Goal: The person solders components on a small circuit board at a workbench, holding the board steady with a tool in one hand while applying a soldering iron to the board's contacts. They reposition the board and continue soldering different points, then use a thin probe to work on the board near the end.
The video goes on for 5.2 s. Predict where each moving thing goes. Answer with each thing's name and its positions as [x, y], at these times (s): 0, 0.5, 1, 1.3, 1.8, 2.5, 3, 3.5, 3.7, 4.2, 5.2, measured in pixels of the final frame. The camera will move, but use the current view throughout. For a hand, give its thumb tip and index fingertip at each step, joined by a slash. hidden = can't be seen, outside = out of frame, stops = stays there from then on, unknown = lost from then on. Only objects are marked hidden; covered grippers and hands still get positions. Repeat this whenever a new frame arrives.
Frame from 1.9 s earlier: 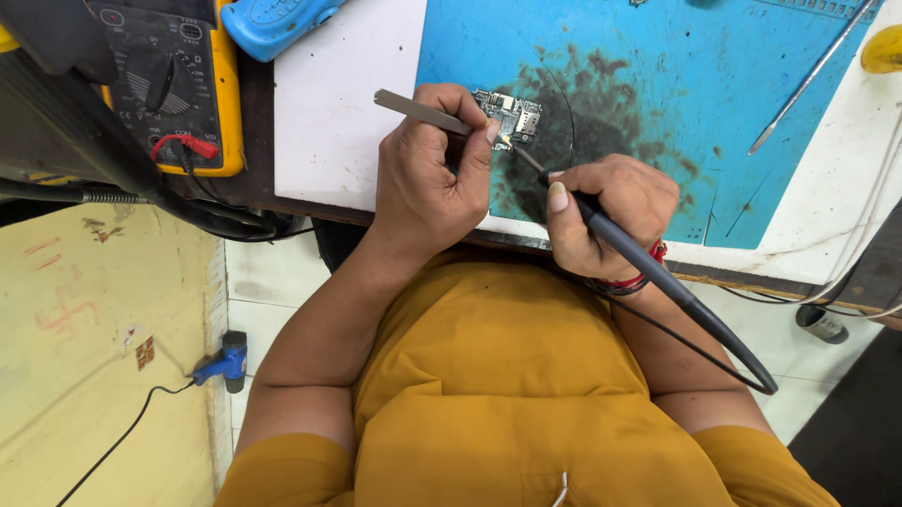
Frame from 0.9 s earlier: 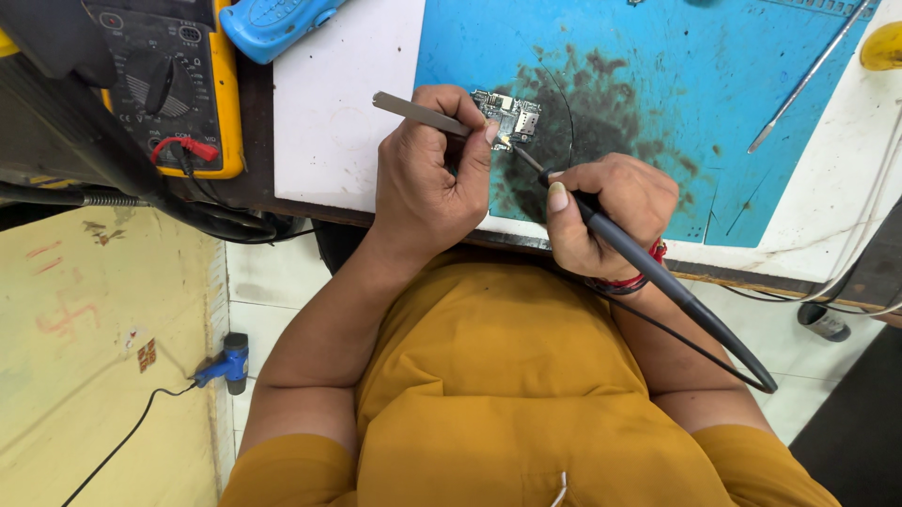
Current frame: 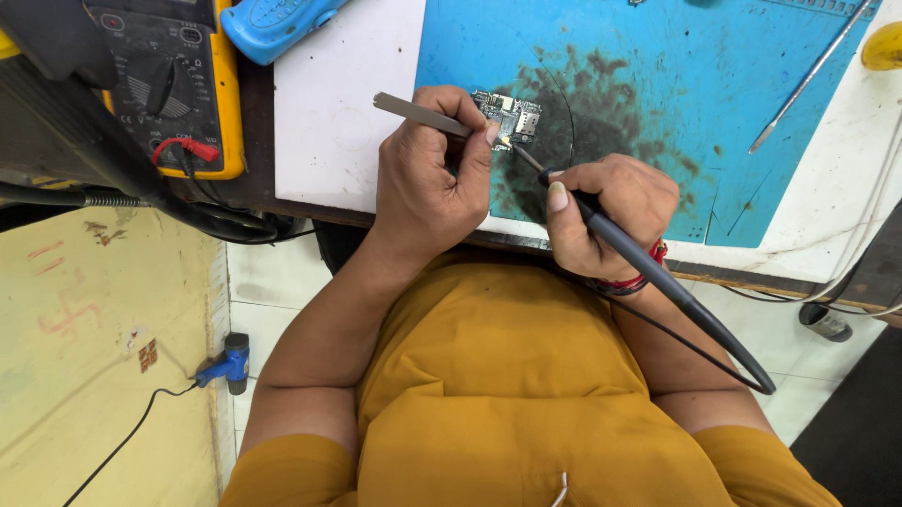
metal tweezers: [434, 120] [435, 119] [422, 121] [432, 119] [417, 120] [456, 135] [451, 131] [449, 131] [449, 131] [444, 126] [445, 124]
soldering iron: [623, 244] [621, 243] [609, 227] [561, 201] [593, 182] [655, 217] [649, 215] stops
left hand: [493, 125]/[476, 124] [494, 125]/[477, 125] [484, 114]/[463, 104] [486, 114]/[467, 101] [478, 115]/[455, 102] [510, 130]/[499, 121] [506, 127]/[495, 118] [506, 127]/[495, 121] [505, 128]/[493, 120] [499, 122]/[489, 118] [502, 120]/[489, 117]
right hand: [559, 180]/[570, 184] [557, 179]/[570, 185] [567, 162]/[565, 149] [532, 160]/[534, 139] [559, 149]/[601, 106] [593, 168]/[600, 167] [585, 164]/[594, 168] stops

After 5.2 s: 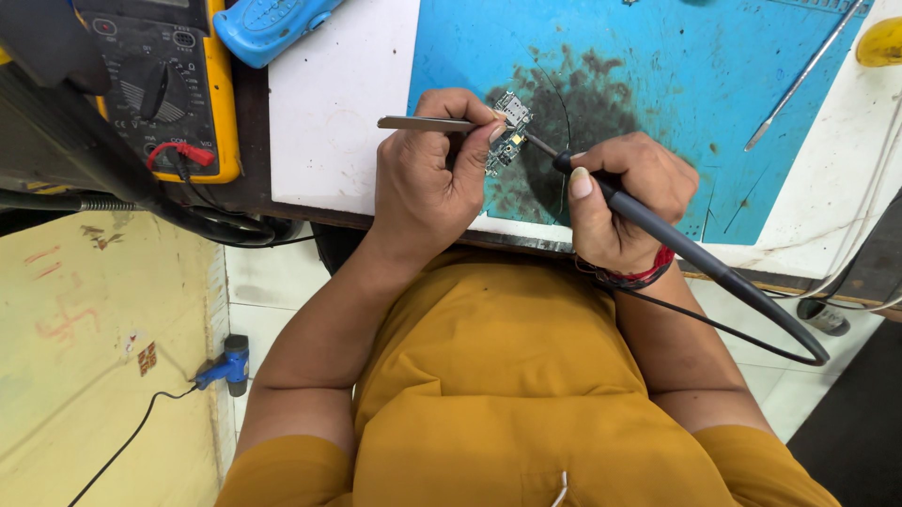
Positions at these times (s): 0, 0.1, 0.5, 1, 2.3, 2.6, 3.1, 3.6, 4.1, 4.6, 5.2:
metal tweezers: [441, 125] [441, 126] [441, 125] [440, 127] [439, 128] [439, 127] [439, 127] [439, 127] [440, 126] [440, 126] [422, 153]
soldering iron: [640, 214] [640, 216] [638, 216] [638, 216] [638, 216] [637, 215] [645, 217] [637, 215] [635, 215] [639, 217] [578, 194]
left hand: [498, 120]/[485, 117] [496, 121]/[485, 118] [498, 121]/[485, 117] [497, 122]/[485, 117] [498, 123]/[487, 119] [498, 122]/[487, 119] [496, 121]/[486, 118] [496, 122]/[486, 119] [496, 122]/[486, 119] [496, 120]/[485, 117] [471, 153]/[459, 137]
right hand: [579, 163]/[588, 167] [579, 165]/[588, 168] [580, 165]/[589, 169] [577, 166]/[589, 170] [578, 164]/[587, 170] [576, 164]/[588, 169] [586, 165]/[597, 166] [578, 164]/[590, 169] [577, 166]/[590, 172] [583, 167]/[593, 169] [556, 148]/[552, 127]

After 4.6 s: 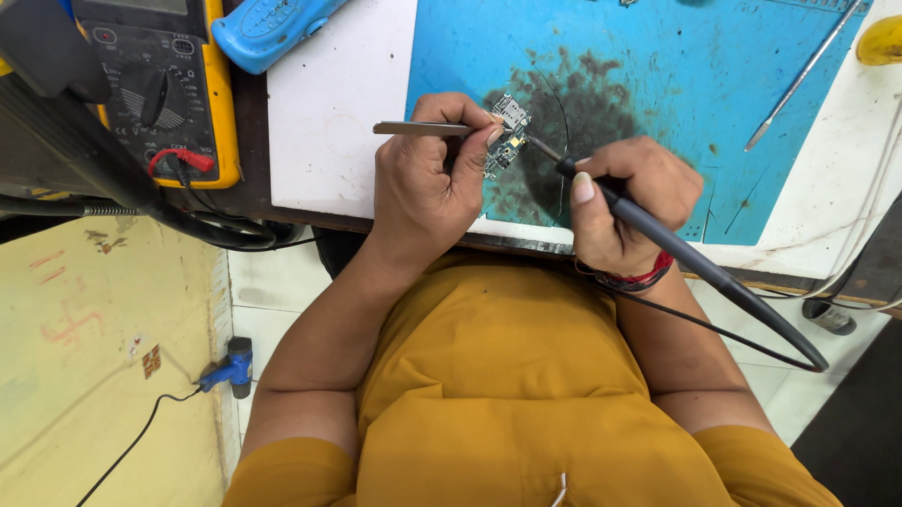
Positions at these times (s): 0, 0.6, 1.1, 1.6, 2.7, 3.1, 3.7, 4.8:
metal tweezers: [438, 130] [421, 156] [370, 116] [410, 113] [446, 168] stops
soldering iron: [638, 218] [577, 196] [557, 152] [558, 160] [621, 228] [610, 231] stops
small circuit board: [505, 132] [503, 123] [507, 130] [517, 132] [532, 131] stops
left hand: [493, 123]/[483, 120] [469, 156]/[458, 141] [419, 109]/[402, 98] [464, 105]/[450, 99] [489, 149]/[472, 146] stops
right hand: [582, 169]/[592, 171] [554, 150]/[550, 130] [488, 165]/[546, 90] [557, 151]/[539, 105] [555, 167]/[566, 168] [545, 169]/[559, 171] stops

